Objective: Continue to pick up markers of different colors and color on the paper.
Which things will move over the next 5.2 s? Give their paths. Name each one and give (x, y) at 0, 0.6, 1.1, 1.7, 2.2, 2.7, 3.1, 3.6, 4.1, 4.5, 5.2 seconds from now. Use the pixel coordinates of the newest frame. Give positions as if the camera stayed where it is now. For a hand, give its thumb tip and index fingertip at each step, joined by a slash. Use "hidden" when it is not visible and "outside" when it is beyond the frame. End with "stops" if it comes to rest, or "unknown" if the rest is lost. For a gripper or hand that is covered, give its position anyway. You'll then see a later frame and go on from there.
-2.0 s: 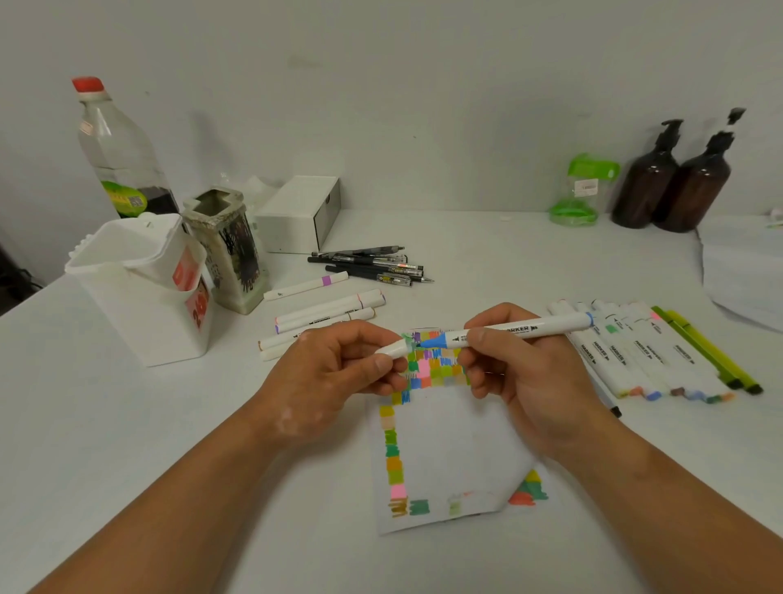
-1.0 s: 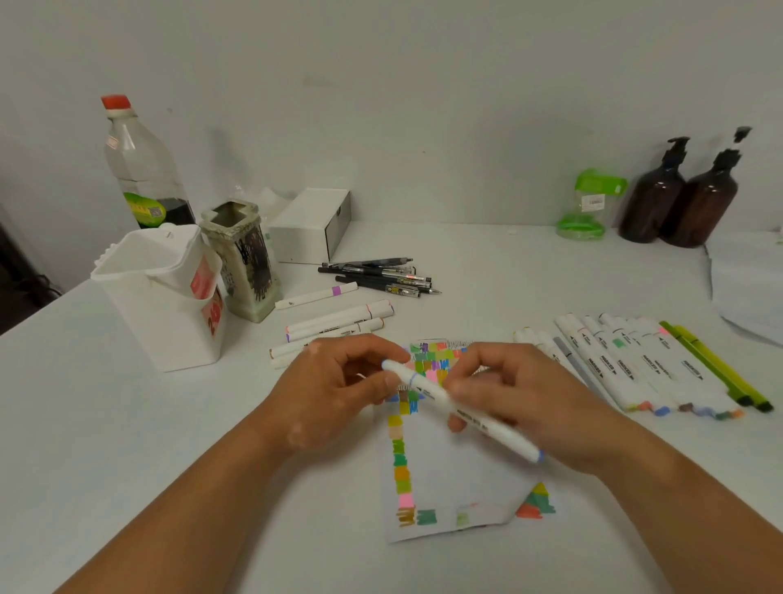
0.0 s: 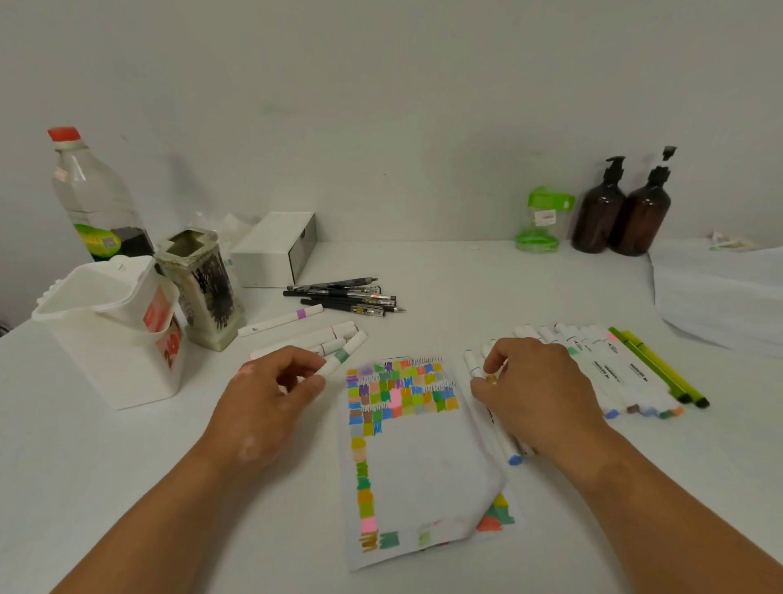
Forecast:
white marker with teal-green band: (328, 366) (370, 386) (390, 385) (449, 378) (427, 399) (428, 400) (431, 399) (468, 364) (455, 364) (428, 378) (404, 413)
left hand: (321, 373)/(326, 365) (349, 383)/(352, 366) (376, 395)/(391, 404) (400, 457)/(385, 395) (397, 463)/(383, 400) (398, 463)/(383, 401) (398, 464)/(383, 402) (316, 376)/(335, 372) (359, 383)/(371, 385) (369, 393)/(382, 393) (356, 389)/(369, 380)
right hand: (479, 371)/(490, 371) (390, 410)/(396, 391) (396, 392)/(395, 375) (419, 384)/(409, 389) (397, 409)/(393, 411) (399, 412)/(397, 414) (402, 409)/(403, 412) (424, 370)/(432, 375) (437, 368)/(430, 369) (412, 381)/(405, 381) (415, 404)/(402, 404)

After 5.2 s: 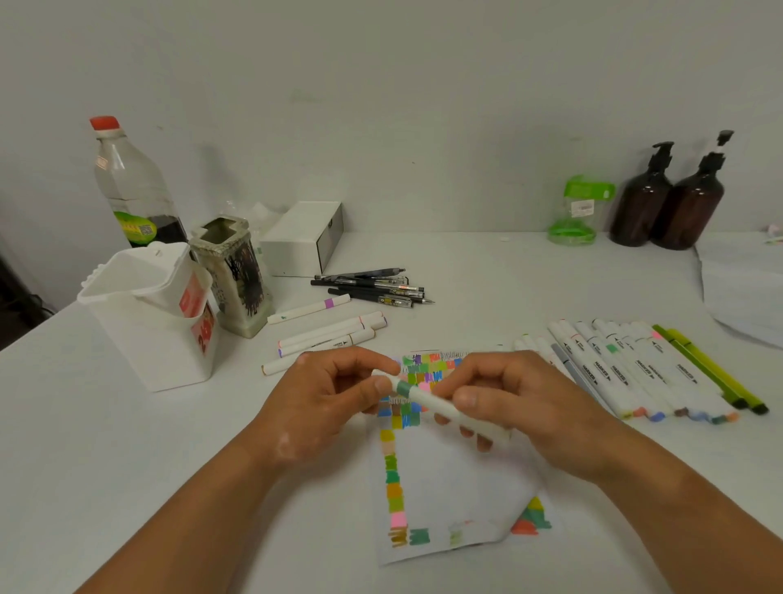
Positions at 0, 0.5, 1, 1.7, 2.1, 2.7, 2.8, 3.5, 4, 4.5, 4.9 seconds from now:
white marker with teal-green band: (440, 407) (500, 387) (511, 392) hidden hidden hidden hidden hidden hidden hidden hidden
white marker with brown tip: (318, 350) (323, 349) (341, 358) (390, 370) (418, 366) (445, 383) (447, 383) (471, 391) stops
left hand: (388, 380)/(400, 372) (320, 358)/(321, 338) (333, 362)/(337, 343) (408, 387)/(401, 363) (374, 363)/(374, 345) (414, 394)/(434, 385) (421, 400)/(436, 385) (420, 445)/(408, 388) (419, 444)/(410, 393) stops
right hand: (452, 398)/(436, 397) (491, 386)/(503, 388) (501, 379)/(522, 387) (416, 409)/(436, 398) (446, 384)/(458, 368) (433, 389)/(434, 385) (432, 388)/(437, 387) (429, 400)/(429, 404) (431, 405)/(429, 407) (433, 404)/(433, 407) (437, 396)/(437, 403)

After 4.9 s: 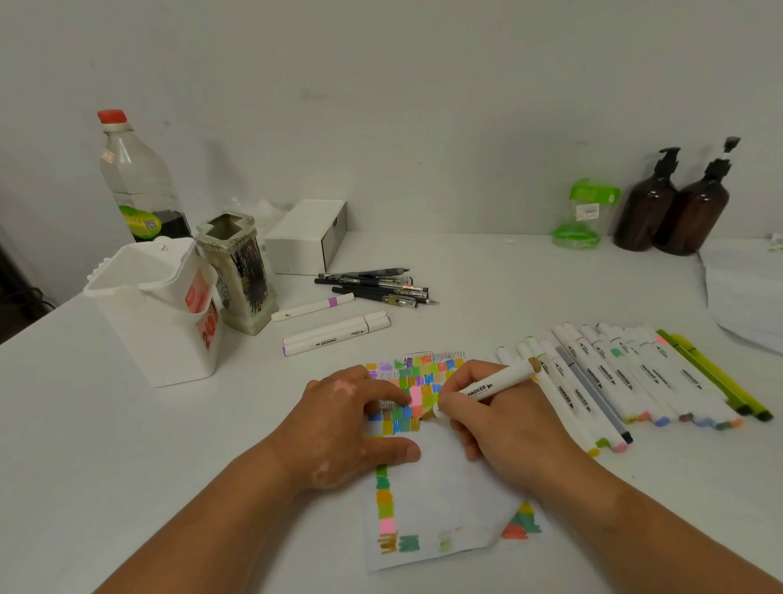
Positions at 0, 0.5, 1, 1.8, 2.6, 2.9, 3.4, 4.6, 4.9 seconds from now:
white marker with brown tip: (482, 391) (522, 361) (527, 355) (481, 370) (503, 392) (509, 414) (486, 360) stops
white marker with purple tip: (336, 337) (336, 337) (336, 337) (336, 337) (336, 337) (341, 335) (358, 349) (436, 366) (445, 374)
left hand: (425, 446)/(414, 397) (340, 357)/(354, 345) (388, 372)/(405, 361) (402, 382)/(427, 375) (325, 350)/(324, 330) (322, 356)/(314, 328) (337, 353)/(339, 345) (398, 372)/(418, 371) (411, 386)/(431, 387)
right hand: (442, 396)/(442, 403) (471, 361)/(476, 370) (483, 356)/(485, 362) (451, 371)/(447, 372) (484, 385)/(488, 376) (489, 388)/(492, 374) (487, 378)/(492, 370) (469, 371)/(470, 359) (456, 378)/(455, 368)

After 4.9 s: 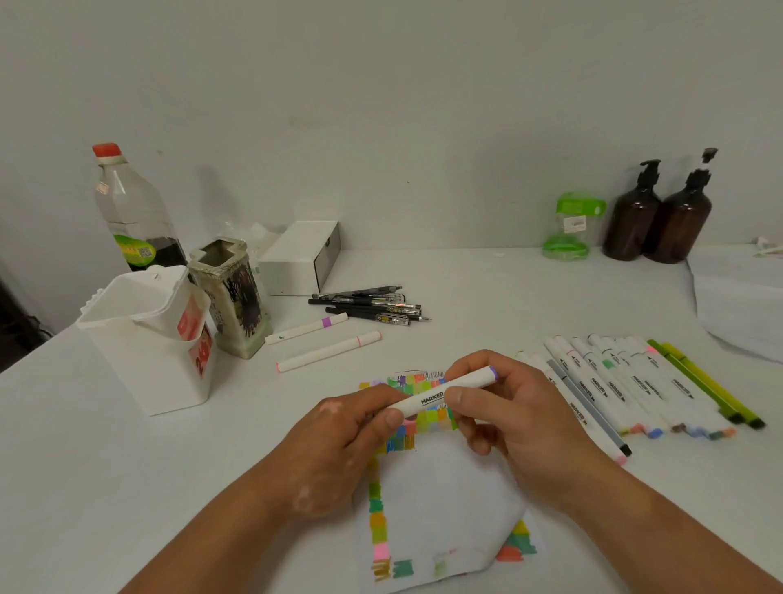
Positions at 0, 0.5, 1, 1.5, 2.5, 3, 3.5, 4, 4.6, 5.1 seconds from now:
white marker with purple tip: (428, 399) (476, 397) (472, 410) (464, 416) (489, 396) (512, 372) (494, 381) (465, 389) (443, 447) (522, 438)
left hand: (402, 408)/(422, 407) (431, 450)/(425, 400) (423, 490)/(403, 412) (421, 489)/(403, 413) (418, 460)/(399, 410) (377, 396)/(382, 369) (397, 407)/(414, 398) (390, 399)/(408, 394) (385, 401)/(395, 383) (354, 379)/(361, 374)
right hand: (445, 398)/(444, 388) (439, 401)/(456, 408) (430, 425)/(428, 424) (424, 432)/(423, 431) (442, 406)/(445, 414) (461, 375)/(464, 375) (456, 390)/(457, 391) (434, 396)/(432, 393) (407, 443)/(419, 428) (467, 403)/(486, 399)

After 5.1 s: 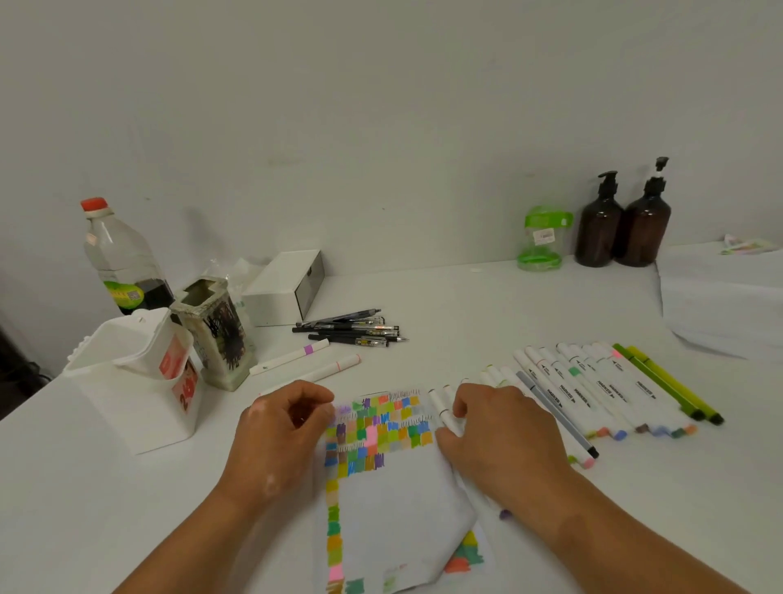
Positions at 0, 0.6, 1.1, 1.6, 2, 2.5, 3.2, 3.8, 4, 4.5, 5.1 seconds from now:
white marker with purple tip: (465, 451) (426, 403) stops
white marker with salmon-pink tip: (316, 376) (310, 377) (338, 382) (376, 399) (392, 416) (439, 411) (425, 435) (427, 431) (428, 430) (457, 405) (472, 387)
paper with colored swatches: (395, 494) (395, 494) (395, 494) (395, 494) (395, 494) (387, 498) stops
left hand: (328, 404)/(335, 399) (297, 386)/(305, 367) (354, 408)/(359, 387) (334, 407)/(335, 387) (370, 427)/(386, 428) (390, 504)/(383, 433) (382, 512)/(376, 434) (381, 510)/(377, 433) (382, 512)/(376, 433) (379, 502)/(372, 427) (350, 435)/(348, 387)
right hand: (436, 420)/(456, 415) (427, 412)/(444, 404) (368, 442)/(388, 422) (411, 400)/(412, 393) (393, 416)/(397, 407) (404, 417)/(386, 420) (380, 459)/(379, 454) (383, 453)/(388, 452) (383, 452)/(389, 451) (403, 422)/(404, 427) (430, 394)/(427, 395)

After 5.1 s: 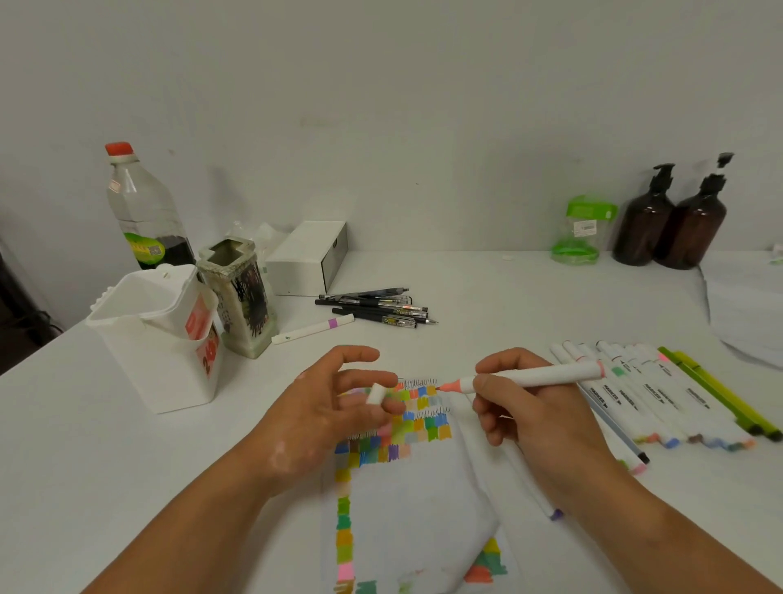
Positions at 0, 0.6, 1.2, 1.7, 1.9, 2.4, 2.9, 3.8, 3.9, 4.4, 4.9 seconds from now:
white marker with salmon-pink tip: (524, 378) (512, 383) (474, 395) (437, 431) (456, 481) (487, 446) (510, 448) (510, 448) (510, 448) (510, 448) hidden
white marker with magenta band: (313, 328) (313, 328) (313, 328) (313, 328) (313, 328) (313, 328) (326, 324) (390, 385) (400, 393) (434, 396) (492, 395)
left hand: (384, 416)/(384, 365) (397, 407)/(405, 394) (402, 404)/(417, 401) (378, 392)/(387, 380) (406, 424)/(412, 401) (356, 382)/(362, 381) (314, 345)/(321, 329) (394, 392)/(394, 376) (408, 409)/(404, 388) (413, 404)/(432, 404) (445, 486)/(427, 417)
right hand: (474, 381)/(474, 382) (477, 386)/(474, 389) (434, 402)/(444, 402) (461, 407)/(415, 409) (414, 467)/(417, 436) (447, 422)/(460, 394) (463, 410)/(460, 380) (416, 414)/(425, 372) (420, 407)/(419, 379) (430, 399)/(441, 388) (462, 392)/(450, 399)

